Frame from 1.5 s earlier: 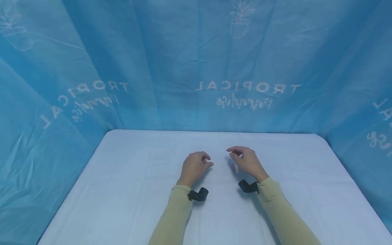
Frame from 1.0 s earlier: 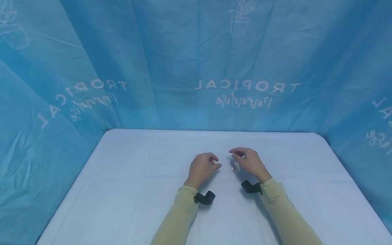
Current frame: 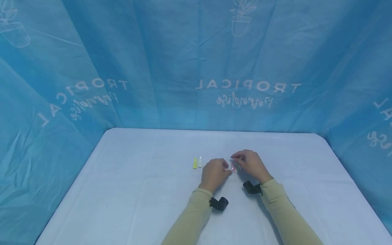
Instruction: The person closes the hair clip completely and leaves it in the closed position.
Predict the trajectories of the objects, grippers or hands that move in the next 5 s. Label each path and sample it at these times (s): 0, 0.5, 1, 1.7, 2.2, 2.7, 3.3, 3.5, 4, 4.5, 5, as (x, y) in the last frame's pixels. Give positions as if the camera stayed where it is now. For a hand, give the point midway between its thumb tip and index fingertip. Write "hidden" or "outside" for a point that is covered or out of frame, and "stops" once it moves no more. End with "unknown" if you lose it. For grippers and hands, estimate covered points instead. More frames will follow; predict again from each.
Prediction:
light pink snap hair clip: (233, 166) (233, 166) (233, 165) (230, 164) (231, 164) (229, 166) (227, 163) (227, 161) stops
left hand: (231, 170) (233, 170) (232, 170) (231, 168) (230, 168) (228, 167) (224, 163) (224, 161) stops

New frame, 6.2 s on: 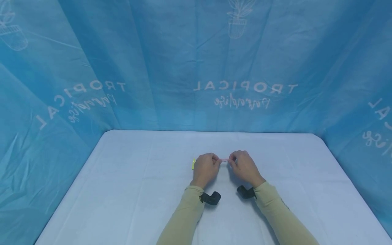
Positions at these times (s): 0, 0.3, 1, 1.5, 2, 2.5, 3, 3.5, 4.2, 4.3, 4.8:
light pink snap hair clip: (225, 160) (225, 160) (224, 159) (226, 159) (224, 159) (220, 159) (216, 160) (210, 163) (205, 164) stops
left hand: (220, 161) (220, 161) (221, 161) (223, 163) (223, 164) (219, 163) (215, 163) (210, 165) (204, 166) stops
right hand: (231, 161) (231, 161) (230, 159) (231, 156) (228, 154) (223, 153) (218, 154) (212, 158) (207, 159) stops

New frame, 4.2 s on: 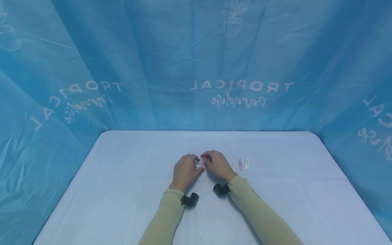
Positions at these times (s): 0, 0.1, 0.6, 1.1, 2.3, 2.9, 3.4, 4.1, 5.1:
left hand: (202, 165) (201, 165) (201, 165) (202, 165) (209, 164) (227, 168) (231, 168) (230, 169) (225, 167)
right hand: (204, 158) (204, 158) (203, 159) (206, 156) (234, 153) (236, 157) (235, 158) (236, 160) (233, 160)

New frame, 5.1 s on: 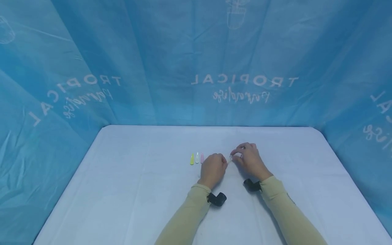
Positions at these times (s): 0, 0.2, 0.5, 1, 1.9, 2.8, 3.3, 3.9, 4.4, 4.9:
pale yellow snap hair clip: (230, 160) (230, 161) (228, 159) (228, 157) (228, 156) (227, 156) (228, 155) (227, 158) (218, 157) (214, 157)
left hand: (227, 163) (226, 162) (224, 159) (223, 157) (223, 156) (223, 157) (224, 159) (225, 164) (218, 164) (214, 162)
right hand: (234, 156) (235, 156) (234, 157) (233, 156) (234, 156) (234, 156) (233, 153) (229, 152) (219, 151) (215, 151)

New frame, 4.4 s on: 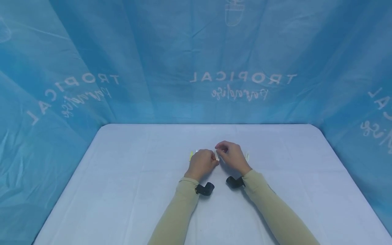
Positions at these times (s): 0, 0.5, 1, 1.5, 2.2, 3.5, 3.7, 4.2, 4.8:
pale yellow snap hair clip: (217, 155) (213, 155) (209, 154) (206, 154) (207, 156) hidden hidden (206, 155) (206, 155)
left hand: (217, 162) (213, 160) (208, 156) (206, 156) (207, 158) (223, 157) (228, 158) (237, 163) (240, 163)
right hand: (218, 149) (214, 149) (211, 149) (207, 150) (211, 150) (239, 145) (241, 146) (243, 150) (241, 152)

